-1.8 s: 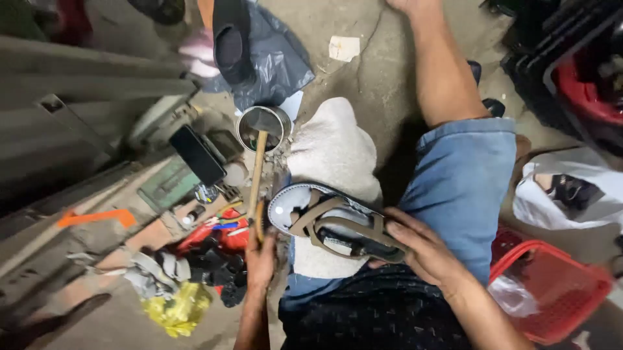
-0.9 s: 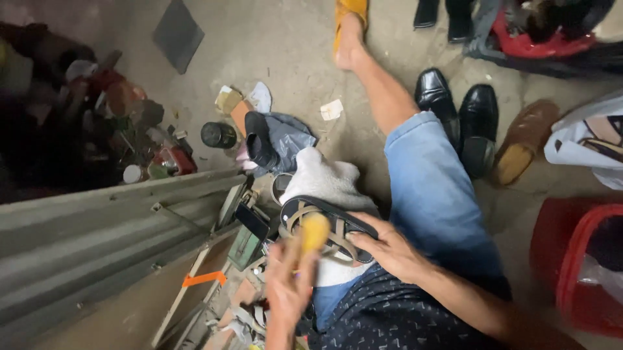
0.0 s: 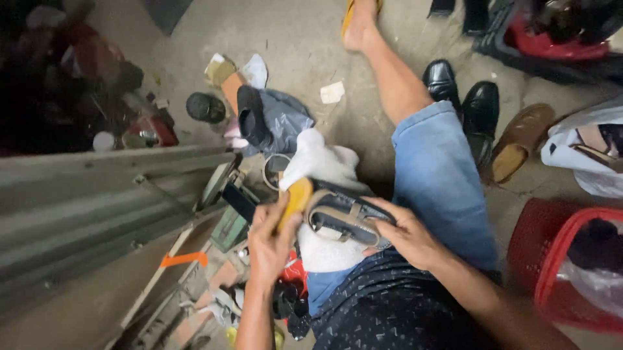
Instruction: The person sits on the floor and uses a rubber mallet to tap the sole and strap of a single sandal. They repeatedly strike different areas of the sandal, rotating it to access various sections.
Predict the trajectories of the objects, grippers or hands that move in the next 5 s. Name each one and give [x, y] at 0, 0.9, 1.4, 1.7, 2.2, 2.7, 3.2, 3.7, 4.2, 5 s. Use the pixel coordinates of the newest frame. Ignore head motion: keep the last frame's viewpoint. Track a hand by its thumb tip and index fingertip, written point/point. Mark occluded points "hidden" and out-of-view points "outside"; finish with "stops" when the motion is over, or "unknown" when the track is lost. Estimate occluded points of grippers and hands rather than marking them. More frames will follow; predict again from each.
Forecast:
black sandal with tan straps: [343, 214] [330, 200] [325, 204] [334, 195] [348, 160] [343, 157] [324, 203] [339, 201] [352, 208] [330, 191]
yellow wooden shoe brush: [295, 202] [286, 202] [301, 212] [326, 228] [349, 203] [342, 210] [269, 191] [292, 196] [300, 211] [295, 195]
left hand: [300, 218]/[289, 196] [290, 218]/[272, 199] [307, 228]/[291, 204] [327, 248]/[318, 216] [349, 225]/[336, 193] [344, 230]/[331, 200] [275, 210]/[254, 187] [292, 218]/[289, 201] [297, 226]/[301, 212] [299, 212]/[284, 188]
right hand: [371, 222]/[360, 197] [366, 208]/[360, 190] [360, 202]/[347, 196] [367, 202]/[357, 193] [383, 169]/[365, 164] [376, 167]/[375, 159] [346, 228]/[328, 189] [361, 221]/[348, 193] [368, 221]/[359, 191] [322, 212]/[326, 175]

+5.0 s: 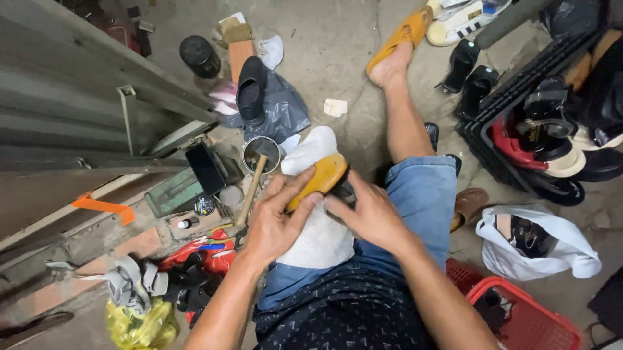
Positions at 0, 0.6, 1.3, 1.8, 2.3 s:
black sandal with tan straps: [343, 191] [373, 186] [385, 235] [379, 231] [365, 220]
yellow wooden shoe brush: [318, 180] [324, 185] [339, 228] [311, 206] [305, 200]
left hand: [315, 198]/[311, 169] [319, 205]/[320, 173] [327, 237]/[329, 211] [309, 223]/[303, 193] [308, 218]/[301, 191]
right hand: [331, 206]/[341, 174] [419, 167]/[415, 150] [422, 253]/[408, 225] [418, 257]/[408, 228] [398, 238]/[397, 211]

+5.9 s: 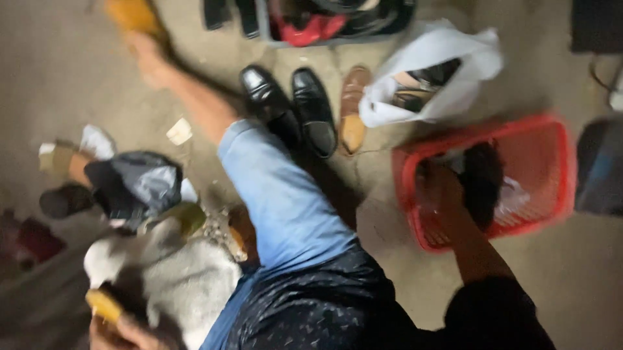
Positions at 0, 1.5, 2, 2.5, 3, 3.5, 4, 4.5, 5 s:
yellow wooden shoe brush: [105, 306] [239, 266] [234, 276] stops
black sandal with tan straps: hidden [185, 277] [149, 297] [141, 297] [143, 256] [152, 247] [156, 249] [143, 269] [164, 269]
rubber mallet with wooden handle: [174, 240] [174, 240] [174, 240] [157, 249] [139, 330] [179, 310] [170, 304] [156, 304] [153, 316]
left hand: [120, 315]/[98, 312] [248, 268]/[254, 276] [175, 265]/[180, 263] [167, 273]/[175, 274] outside [178, 335]/[164, 318] [173, 323]/[182, 325] [153, 322]/[168, 323] [152, 339]/[167, 337]
right hand: [418, 174]/[423, 177] [168, 248]/[170, 244] [130, 270]/[140, 265] [151, 315]/[128, 259] [131, 253]/[143, 222] [141, 243]/[147, 213] [139, 249]/[150, 208] [116, 272]/[133, 225] [143, 268]/[148, 228]

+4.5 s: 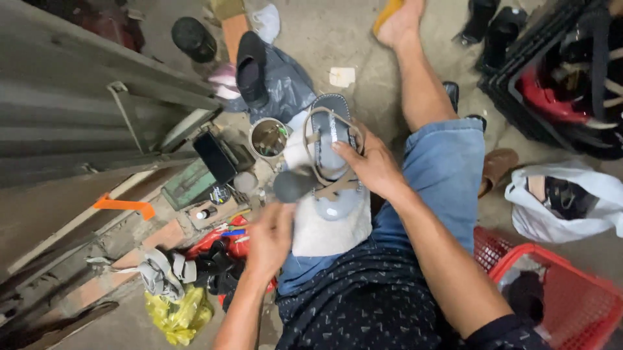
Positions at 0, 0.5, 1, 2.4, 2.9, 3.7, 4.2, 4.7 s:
black sandal with tan straps: [333, 157] [336, 172] [329, 165] [338, 190] [341, 201] [340, 209] [350, 198] [348, 193]
rubber mallet with wooden handle: [290, 192] [281, 196] [309, 211] [307, 195] [277, 195] [261, 189] [268, 180] [273, 167]
left hand: [295, 204]/[299, 216] [283, 217]/[289, 226] [300, 229]/[295, 205] [295, 212]/[283, 234] [267, 216]/[269, 238] [258, 208]/[266, 209] [263, 198]/[265, 221] [258, 192]/[260, 183]
right hand: [330, 142]/[349, 120] [338, 157]/[346, 131] [294, 167]/[338, 100] [329, 157]/[336, 137] [329, 164]/[328, 140] [329, 184]/[334, 164] [329, 176]/[324, 163] [327, 183]/[347, 173]

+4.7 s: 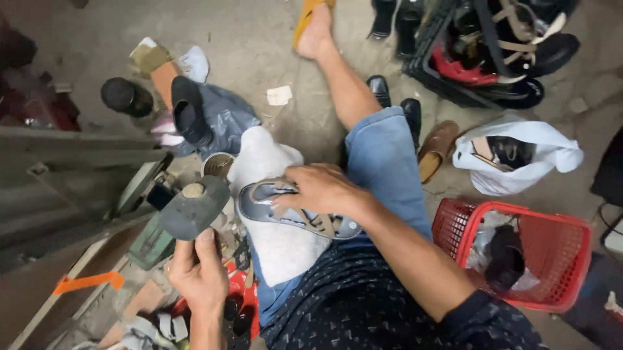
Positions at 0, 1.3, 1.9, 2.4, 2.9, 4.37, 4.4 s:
black sandal with tan straps: [297, 208] [305, 202] [291, 190] [280, 179] [281, 180] [277, 198] [277, 198]
rubber mallet with wooden handle: [195, 211] [227, 217] [225, 233] [262, 236] [231, 234] [256, 237] [255, 238]
left hand: [204, 234]/[206, 224] [233, 237]/[228, 264] [234, 253]/[240, 272] [266, 258]/[262, 244] [239, 258]/[248, 261] [257, 256]/[255, 239] [257, 257]/[254, 238]
right hand: [272, 205]/[292, 189] [350, 188]/[361, 153] [304, 161]/[309, 135] [287, 151]/[320, 113] [281, 195]/[302, 141] [255, 202]/[276, 139] [251, 204]/[273, 137]

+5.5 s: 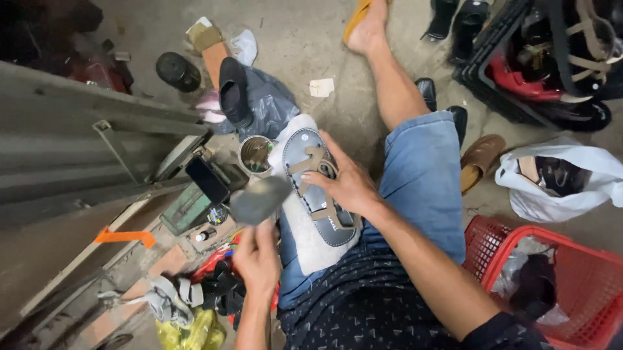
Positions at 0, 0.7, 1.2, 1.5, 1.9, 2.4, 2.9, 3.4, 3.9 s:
black sandal with tan straps: [320, 187] [333, 205] [333, 206] [334, 204] [339, 210] [335, 205] stops
rubber mallet with wooden handle: [259, 204] [262, 203] [269, 194] [276, 190] [272, 202] [270, 182] [289, 172] [277, 166] [268, 177]
left hand: [265, 223]/[275, 238] [264, 221]/[253, 247] [272, 213]/[270, 197] [277, 212]/[278, 216] [275, 222]/[274, 213] [273, 199]/[278, 202] [288, 188]/[282, 178] [283, 184]/[285, 189] [271, 201]/[274, 205]
right hand: [304, 175]/[321, 129] [316, 196]/[317, 148] [314, 199]/[309, 149] [313, 198]/[318, 151] [315, 205]/[314, 160] [309, 201]/[313, 154] [313, 197]/[315, 149] [310, 200]/[317, 149] [313, 202]/[314, 156]

